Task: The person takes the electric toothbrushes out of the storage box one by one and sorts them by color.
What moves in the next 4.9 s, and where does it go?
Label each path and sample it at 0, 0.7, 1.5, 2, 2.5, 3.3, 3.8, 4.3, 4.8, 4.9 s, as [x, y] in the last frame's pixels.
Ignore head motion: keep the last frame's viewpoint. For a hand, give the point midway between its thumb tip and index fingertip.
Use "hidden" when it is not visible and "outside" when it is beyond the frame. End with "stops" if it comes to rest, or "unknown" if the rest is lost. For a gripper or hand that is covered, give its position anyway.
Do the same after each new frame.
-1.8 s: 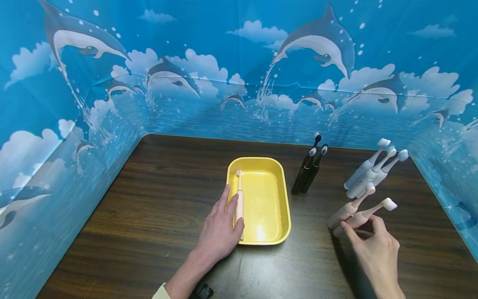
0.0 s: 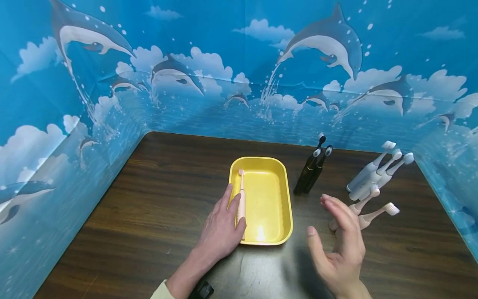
pink electric toothbrush: [242, 203] [242, 203] [242, 203] [240, 203] [241, 200] [242, 194] [252, 183] [265, 180] [281, 185] [284, 187]
right hand: [315, 212] [250, 197] [243, 203] [234, 214] [233, 214] [235, 206] [245, 194] [258, 189] [272, 195] [274, 198]

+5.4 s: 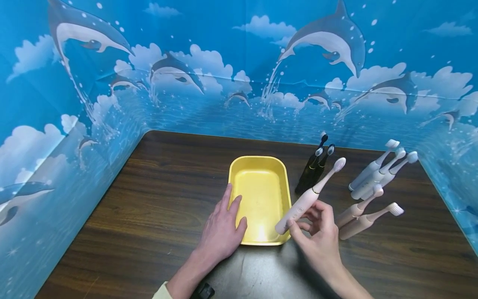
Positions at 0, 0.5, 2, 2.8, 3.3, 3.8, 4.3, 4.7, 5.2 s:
pink electric toothbrush: [305, 202] [329, 210] [362, 223] [380, 235] [377, 237] [370, 234] [363, 233] stops
right hand: [294, 212] [315, 221] [348, 228] [368, 240] [366, 242] [358, 238] [354, 238] stops

